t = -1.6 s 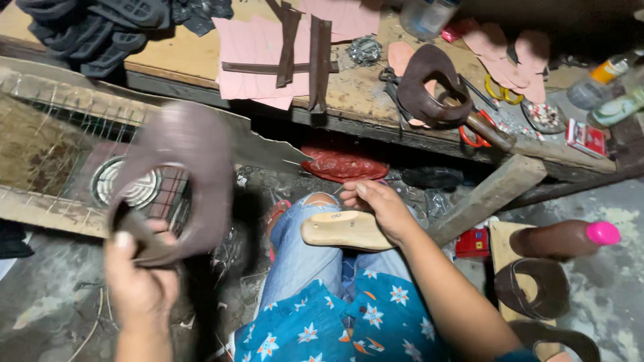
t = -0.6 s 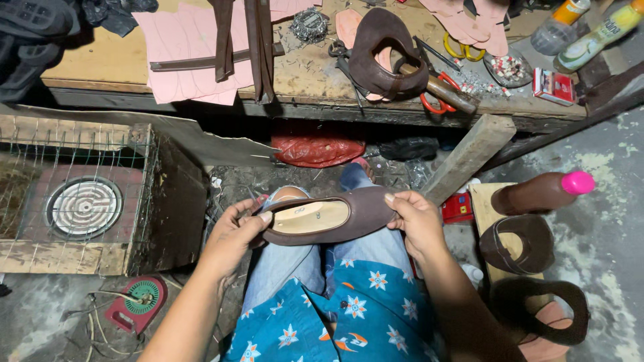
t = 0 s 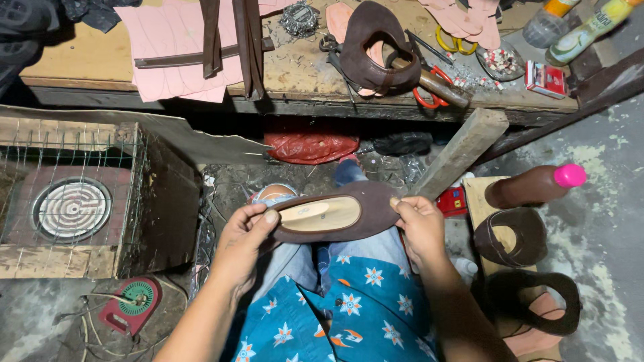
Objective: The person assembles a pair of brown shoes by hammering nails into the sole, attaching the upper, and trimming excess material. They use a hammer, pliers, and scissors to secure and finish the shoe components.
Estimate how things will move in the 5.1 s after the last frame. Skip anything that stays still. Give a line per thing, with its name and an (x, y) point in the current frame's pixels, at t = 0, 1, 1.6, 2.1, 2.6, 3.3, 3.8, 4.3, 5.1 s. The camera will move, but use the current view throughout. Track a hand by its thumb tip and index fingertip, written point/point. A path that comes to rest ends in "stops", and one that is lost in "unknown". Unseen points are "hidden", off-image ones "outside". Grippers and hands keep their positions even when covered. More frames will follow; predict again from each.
brown leather shoe upper: (352, 212) (359, 212) (357, 213) (359, 215) (351, 230) (323, 236) (286, 203) (264, 206) (267, 212)
wooden shoe last with pink insole: (320, 214) (334, 212) (332, 208) (331, 212) (349, 270) (331, 278) (292, 217) (249, 189) (252, 192)
left hand: (271, 214)/(271, 208) (283, 204)/(291, 198) (282, 197)/(292, 202) (279, 207)/(288, 210) (320, 256)/(335, 240) (326, 187)/(326, 186) (261, 144)/(266, 151) (217, 145)/(230, 149) (227, 152)/(241, 155)
right hand: (396, 201)/(398, 204) (406, 207)/(409, 206) (402, 210)/(407, 208) (407, 206)/(409, 208) (369, 163)/(372, 160) (318, 170)/(314, 164) (328, 178)/(317, 184) (306, 232)/(300, 234) (297, 241)/(301, 240)

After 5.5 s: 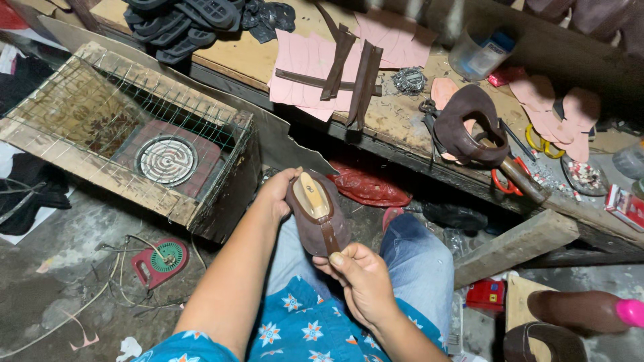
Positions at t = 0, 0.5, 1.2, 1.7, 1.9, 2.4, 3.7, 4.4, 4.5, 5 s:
brown leather shoe upper: (319, 221) (311, 216) (346, 196) (359, 227) (352, 234) (352, 233) (343, 226) (315, 218) (316, 216) (321, 212)
wooden shoe last with pink insole: (312, 198) (316, 231) (343, 196) (353, 225) (349, 226) (348, 225) (340, 221) (311, 216) (313, 215) (317, 211)
metal pincer pliers: (432, 122) (432, 122) (432, 122) (432, 122) (432, 122) (432, 122) (432, 122) (432, 122) (434, 120) (443, 93)
left hand: (306, 160)/(315, 166) (302, 160)/(304, 164) (357, 215)/(342, 184) (363, 239)/(340, 182) (355, 231)/(354, 175) (359, 232)/(359, 191) (351, 222)/(357, 200) (315, 205)/(316, 187) (317, 204)/(317, 186) (323, 195)/(326, 176)
right hand: (336, 256)/(336, 260) (363, 230)/(360, 222) (366, 209)/(378, 175) (369, 227)/(380, 190) (366, 229)/(369, 192) (371, 199)/(366, 197) (364, 216)/(366, 206) (430, 149)/(441, 133) (427, 151)/(438, 138) (463, 114)/(448, 121)

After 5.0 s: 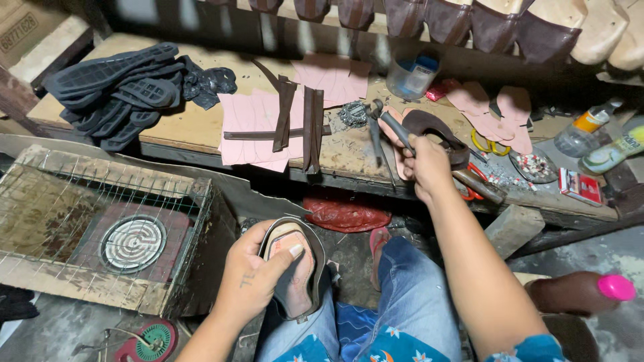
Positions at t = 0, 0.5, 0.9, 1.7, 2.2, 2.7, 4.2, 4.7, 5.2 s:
brown leather shoe upper: (296, 267) (314, 262) (351, 293) (303, 308) (327, 251) (302, 243) (273, 270) (276, 259) (292, 257)
wooden shoe last with pink insole: (292, 267) (314, 262) (303, 272) (314, 287) (323, 258) (303, 264) (284, 269) (280, 266) (293, 263)
metal pincer pliers: (385, 126) (383, 299) (397, 327) outside (350, 262) (313, 226) (290, 272) (359, 168) (368, 163)
left hand: (294, 250)/(293, 229) (323, 269)/(315, 244) (356, 295)/(359, 275) (379, 344)/(391, 313) (327, 256)/(328, 222) (290, 208)/(298, 196) (264, 236)/(260, 231) (252, 234)/(250, 219) (274, 236)/(268, 218)
right hand: (412, 135)/(401, 144) (388, 311)/(360, 278) (392, 346)/(384, 322) outside/(422, 360) (350, 273)/(362, 253) (315, 242)/(327, 231) (302, 290)/(306, 272) (361, 190)/(372, 162) (310, 222)/(305, 199)

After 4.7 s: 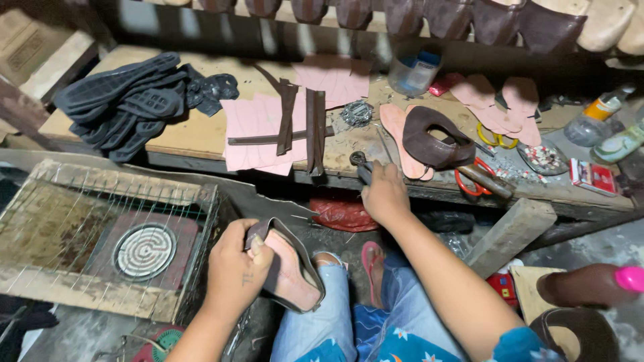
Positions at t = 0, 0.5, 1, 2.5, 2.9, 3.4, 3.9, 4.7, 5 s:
brown leather shoe upper: (284, 263) (299, 261) (290, 267) (350, 286) (361, 304) (357, 304) (316, 277) (310, 268) (315, 271)
wooden shoe last with pink insole: (288, 269) (301, 267) (292, 272) (345, 278) (354, 293) (352, 294) (313, 279) (305, 271) (310, 272)
metal pincer pliers: (363, 168) (373, 163) (373, 163) (373, 163) (373, 163) (373, 163) (373, 163) (370, 159) (371, 158)
wooden-handled hammer: (483, 178) (483, 178) (483, 178) (459, 238) (463, 314) (449, 310) (471, 212) (419, 157) (419, 157)
left hand: (260, 240)/(257, 224) (281, 241)/(275, 223) (270, 254)/(264, 232) (360, 275)/(363, 255) (371, 291)/(374, 286) (371, 292)/(374, 286) (318, 264)/(322, 239) (306, 256)/(303, 235) (313, 258)/(311, 236)
right hand: (367, 190)/(377, 161) (316, 225)/(310, 203) (389, 175)/(399, 148) (457, 260)/(459, 237) (449, 329)/(449, 312) (439, 319)/(441, 313) (465, 232)/(475, 205) (377, 177)/(389, 165) (378, 173)/(386, 166)

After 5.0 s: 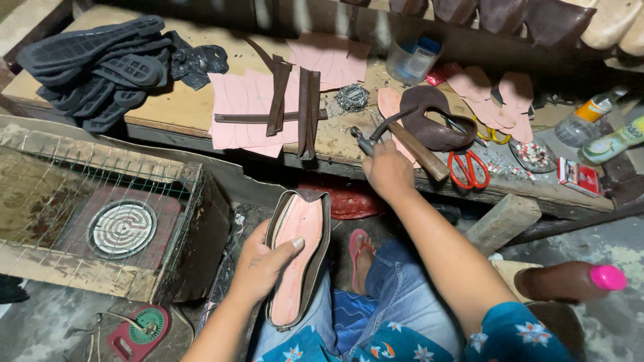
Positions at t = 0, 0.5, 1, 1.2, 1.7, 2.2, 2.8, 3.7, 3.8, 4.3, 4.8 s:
brown leather shoe upper: (300, 256) (301, 271) (261, 313) (274, 303) (296, 286) (303, 275) (305, 293) (315, 291) (327, 276) (337, 269) (340, 278)
wooden shoe last with pink insole: (295, 257) (286, 269) (290, 328) (303, 322) (321, 316) (307, 321) (309, 342) (325, 326) (328, 279) (335, 271) (329, 271)
metal pincer pliers: (364, 144) (368, 230) (409, 348) (408, 350) hidden hidden hidden outside outside outside (408, 327)
left hand: (298, 244)/(298, 221) (268, 231)/(289, 222) (245, 268)/(266, 268) (260, 260)/(280, 264) (269, 250)/(290, 251) (272, 264)/(288, 253) (271, 280)/(285, 278) (336, 252)/(344, 248) (346, 254)/(331, 219) (377, 276)/(370, 243) (365, 271)/(364, 259)
right hand: (369, 161)/(378, 154) (365, 236)/(355, 225) outside/(411, 350) outside/(405, 321) (324, 251)/(320, 244) (331, 258)/(330, 252) (338, 269)/(335, 269) (367, 260)/(358, 243) (380, 259)/(372, 237) (385, 330)/(396, 314) (395, 329)/(390, 325)

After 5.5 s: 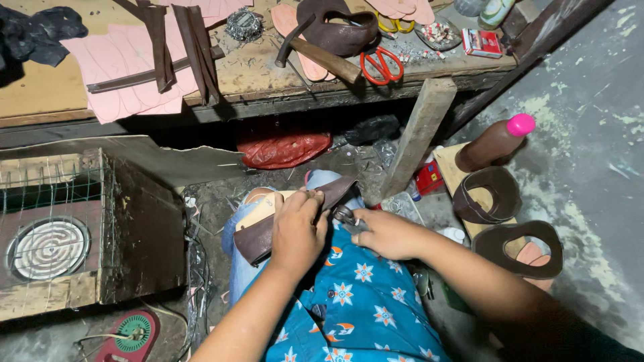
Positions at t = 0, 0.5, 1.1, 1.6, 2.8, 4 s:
brown leather shoe upper: (287, 223) (289, 227) (292, 230) (312, 185) (317, 186) (258, 216)
wooden shoe last with pink insole: (270, 210) (272, 214) (277, 214) (310, 197) (318, 194) (272, 198)
metal pincer pliers: (351, 220) (352, 224) (354, 228) (326, 192) (326, 199) (268, 228)
left hand: (327, 214)/(322, 197) (333, 225)/(331, 205) (337, 234)/(336, 209) (312, 195)/(307, 173) (317, 209)/(305, 186) (256, 240)/(251, 213)
right hand: (354, 239)/(353, 220) (356, 244)/(359, 217) (358, 246)/(366, 234) (327, 204)/(338, 192) (334, 219)/(337, 201) (284, 222)/(272, 210)

